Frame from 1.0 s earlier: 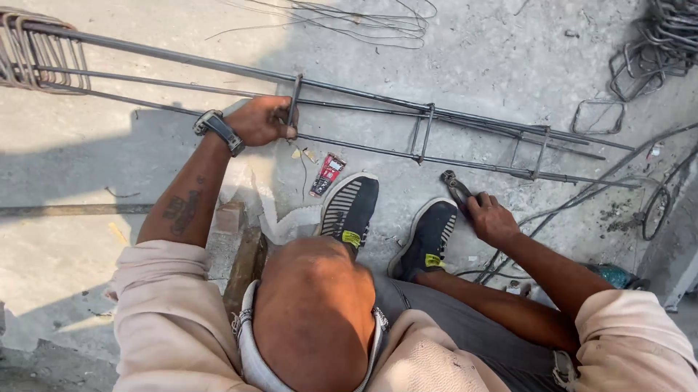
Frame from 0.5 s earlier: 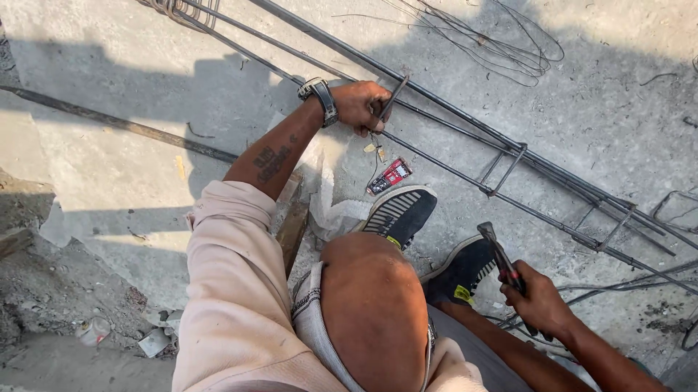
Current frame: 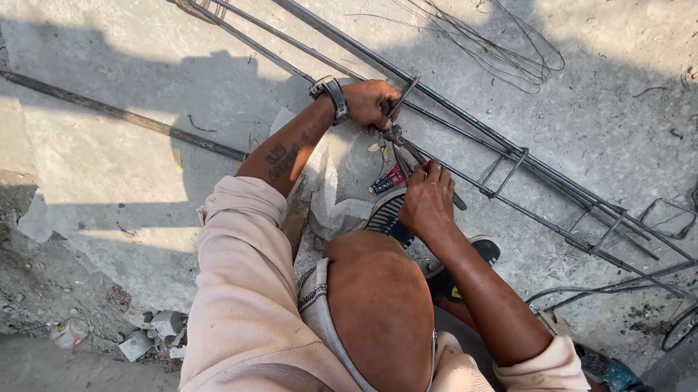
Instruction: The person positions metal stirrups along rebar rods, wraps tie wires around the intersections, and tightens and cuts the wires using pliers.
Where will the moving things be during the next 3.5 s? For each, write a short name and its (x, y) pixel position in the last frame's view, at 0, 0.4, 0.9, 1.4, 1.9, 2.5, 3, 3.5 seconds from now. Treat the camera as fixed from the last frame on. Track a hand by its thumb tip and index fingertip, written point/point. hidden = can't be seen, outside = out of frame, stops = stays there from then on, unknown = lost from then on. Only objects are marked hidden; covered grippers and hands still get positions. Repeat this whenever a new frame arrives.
dark metal pliers: (412, 159) (406, 160) (398, 162) (386, 175) (387, 175) (388, 177) (399, 162) (399, 165)
right hand: (415, 194)/(420, 171) (406, 196)/(418, 171) (396, 192)/(406, 182) (385, 181)/(369, 188) (388, 175)/(369, 183) (381, 184)/(372, 190) (406, 188)/(416, 169) (406, 193)/(409, 172)

